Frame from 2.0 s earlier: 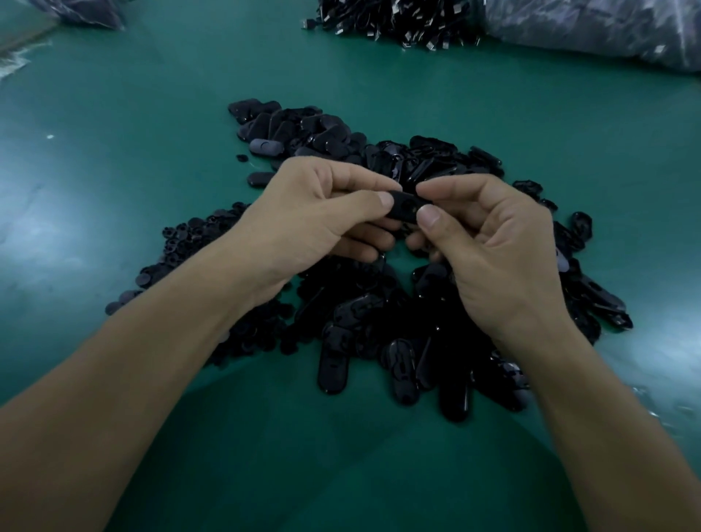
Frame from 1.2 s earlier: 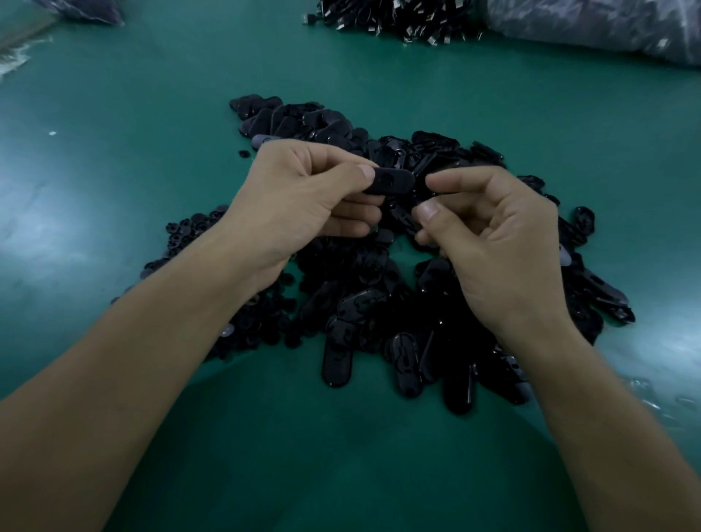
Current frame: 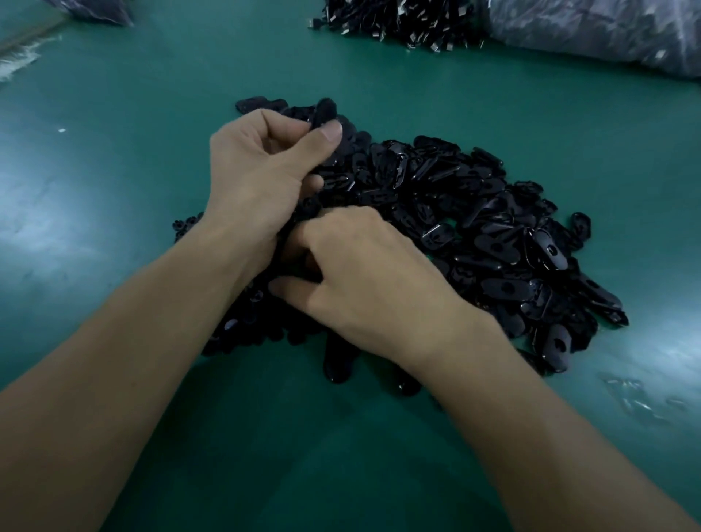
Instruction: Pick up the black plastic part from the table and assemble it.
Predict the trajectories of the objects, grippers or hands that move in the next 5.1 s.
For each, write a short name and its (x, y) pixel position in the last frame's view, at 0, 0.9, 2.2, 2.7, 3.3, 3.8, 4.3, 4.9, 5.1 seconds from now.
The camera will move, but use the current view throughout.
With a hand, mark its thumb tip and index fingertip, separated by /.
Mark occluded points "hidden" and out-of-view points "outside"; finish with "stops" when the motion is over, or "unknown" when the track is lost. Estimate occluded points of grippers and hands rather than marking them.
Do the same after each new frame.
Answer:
black oval plastic shell: (323, 116) (331, 133) (400, 184) (404, 186) (403, 187) (412, 190) (417, 196) stops
left hand: (336, 127)/(309, 141) (325, 127)/(322, 136) (389, 193)/(389, 172) (392, 198)/(392, 177) (393, 201)/(393, 178) (402, 207)/(402, 177) (415, 219)/(413, 189) (413, 213)/(412, 185) (413, 221)/(414, 190)
right hand: (268, 277)/(286, 261) (298, 264)/(290, 254) (440, 199)/(444, 186) (444, 198)/(437, 169) (442, 194)/(443, 186) (443, 190)/(469, 174) (426, 195)/(466, 192) (429, 193)/(476, 193) (427, 199)/(468, 197)

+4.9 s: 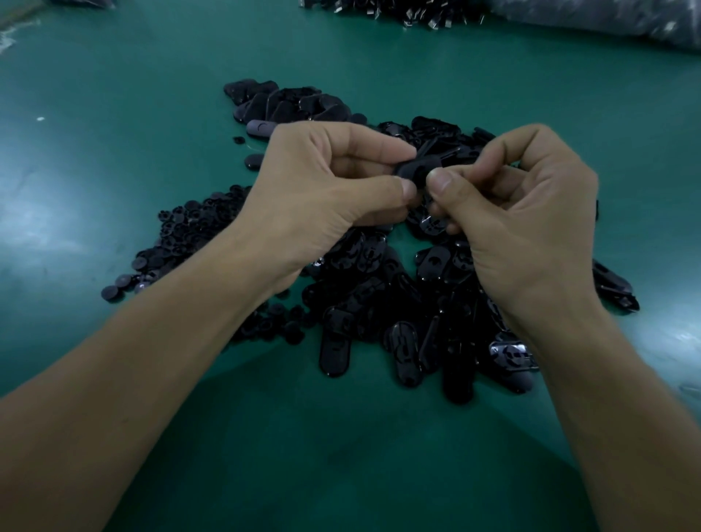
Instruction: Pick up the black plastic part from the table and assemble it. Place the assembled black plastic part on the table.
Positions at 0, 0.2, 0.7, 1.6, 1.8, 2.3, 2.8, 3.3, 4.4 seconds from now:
black oval plastic shell: (417, 170) (418, 176) (404, 207) (403, 198) (404, 200) (401, 201) (395, 189) (312, 101) hidden
left hand: (410, 196)/(408, 165) (411, 204)/(411, 170) (400, 217)/(412, 203) (409, 215)/(404, 189) (408, 215)/(409, 191) (406, 209)/(402, 196) (389, 190)/(383, 175) (305, 107)/(294, 97) (346, 122)/(338, 126)
right hand: (427, 173)/(477, 171) (425, 180)/(469, 176) (409, 205)/(455, 199) (411, 207)/(425, 200) (411, 210)/(426, 203) (411, 207)/(421, 202) (429, 190)/(420, 181) (425, 215)/(435, 226) (403, 265)/(431, 232)

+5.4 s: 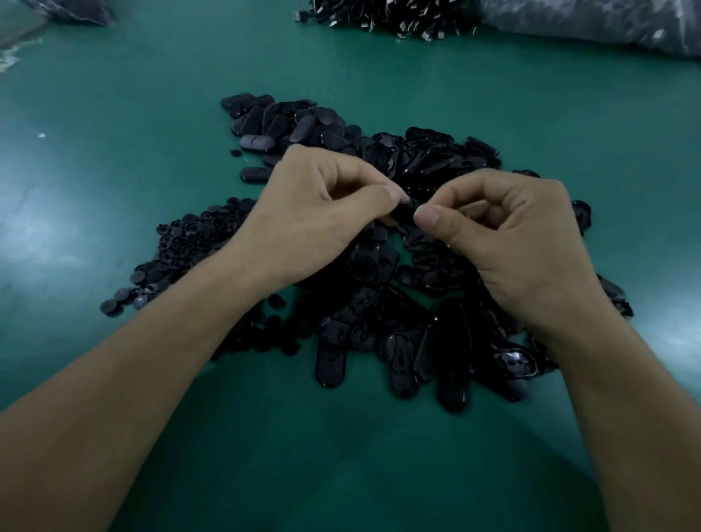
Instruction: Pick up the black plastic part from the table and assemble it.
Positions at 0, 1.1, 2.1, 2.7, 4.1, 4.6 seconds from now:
black oval plastic shell: (403, 212) (417, 191) (409, 187) (387, 177) (317, 130) (383, 181)
left hand: (390, 191)/(403, 199) (397, 199)/(384, 193) (388, 182)/(388, 178) (371, 179)/(377, 165) (307, 135)/(308, 122) (371, 185)/(373, 165)
right hand: (413, 211)/(427, 218) (440, 191)/(449, 167) (440, 194)/(448, 178) (416, 200)/(427, 186) (293, 222)/(287, 226) (412, 202)/(415, 181)

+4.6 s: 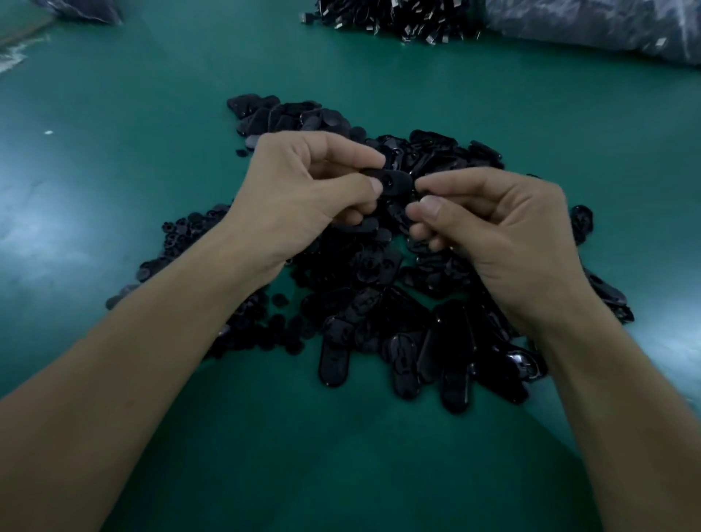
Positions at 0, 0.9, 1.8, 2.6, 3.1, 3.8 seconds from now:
black oval plastic shell: (388, 183) (404, 189) (406, 203) (398, 210) (403, 209) (404, 211)
small round black button: (419, 195) (435, 186) hidden hidden hidden hidden
left hand: (376, 187)/(379, 167) (398, 203)/(404, 173) (405, 220)/(411, 191) (398, 219)/(407, 201) (404, 220)/(401, 199) (408, 221)/(408, 199)
right hand: (417, 204)/(420, 184) (439, 198)/(444, 175) (414, 207)/(416, 196) (410, 213)/(412, 195) (406, 218)/(414, 209) (406, 219)/(418, 212)

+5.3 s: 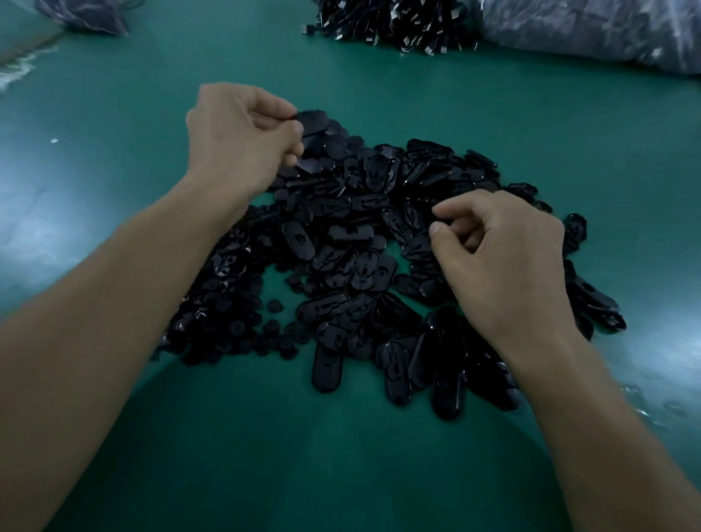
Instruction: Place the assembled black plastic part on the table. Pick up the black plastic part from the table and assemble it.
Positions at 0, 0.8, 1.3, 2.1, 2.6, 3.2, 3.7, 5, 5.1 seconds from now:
black oval plastic shell: (309, 122) (300, 133) (292, 141) stops
black oval plastic shell: hidden hidden (421, 195) (407, 196) (315, 135) (327, 151) (335, 162) (394, 209) (394, 209)
left hand: (296, 125)/(293, 120) (322, 129)/(323, 133) (400, 208)/(405, 200) (385, 195)/(397, 178) (299, 140)/(300, 132) (313, 150)/(317, 140) (324, 160)/(326, 151) (392, 220)/(398, 194) (394, 220)/(399, 194)
right hand: (436, 220)/(431, 208) (414, 225)/(417, 234) (445, 179)/(432, 190) (431, 195)/(428, 185) (344, 259)/(341, 257) (294, 267)/(307, 272) (327, 214)/(326, 224) (404, 210)/(405, 201) (404, 210)/(405, 201)

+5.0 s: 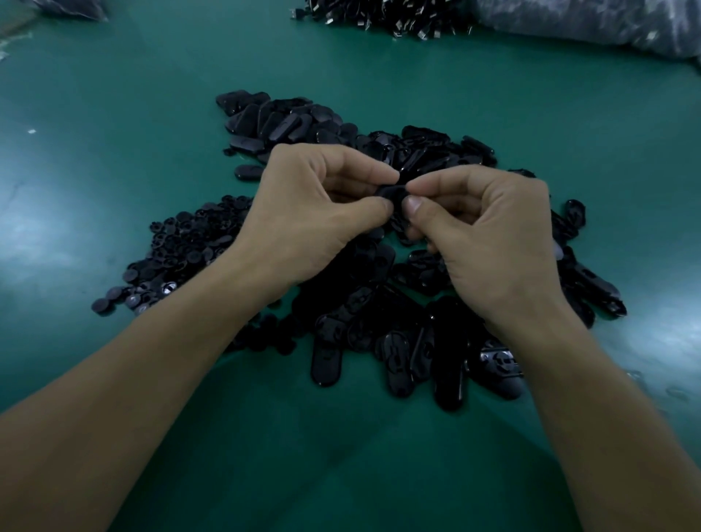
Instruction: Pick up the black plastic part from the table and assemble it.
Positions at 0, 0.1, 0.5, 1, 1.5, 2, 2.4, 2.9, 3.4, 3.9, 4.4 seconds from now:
black oval plastic shell: (391, 196) (391, 197) (389, 205) (387, 214) (390, 199) (392, 196) (393, 197) (390, 204) (388, 204) (335, 133) (302, 103)
left hand: (390, 208)/(395, 181) (391, 208)/(396, 181) (388, 215)/(401, 189) (386, 224)/(399, 205) (391, 208)/(393, 179) (397, 209)/(387, 182) (396, 213)/(390, 187) (396, 216)/(384, 196) (387, 206)/(384, 187) (328, 133)/(319, 126) (301, 99)/(296, 98)
right hand: (401, 197)/(403, 188) (401, 197)/(403, 188) (397, 207)/(396, 197) (404, 212)/(401, 209) (400, 208)/(398, 188) (399, 206)/(407, 193) (399, 209)/(406, 200) (398, 212)/(401, 205) (402, 208)/(396, 194) (433, 193)/(420, 189) (413, 208)/(403, 216)

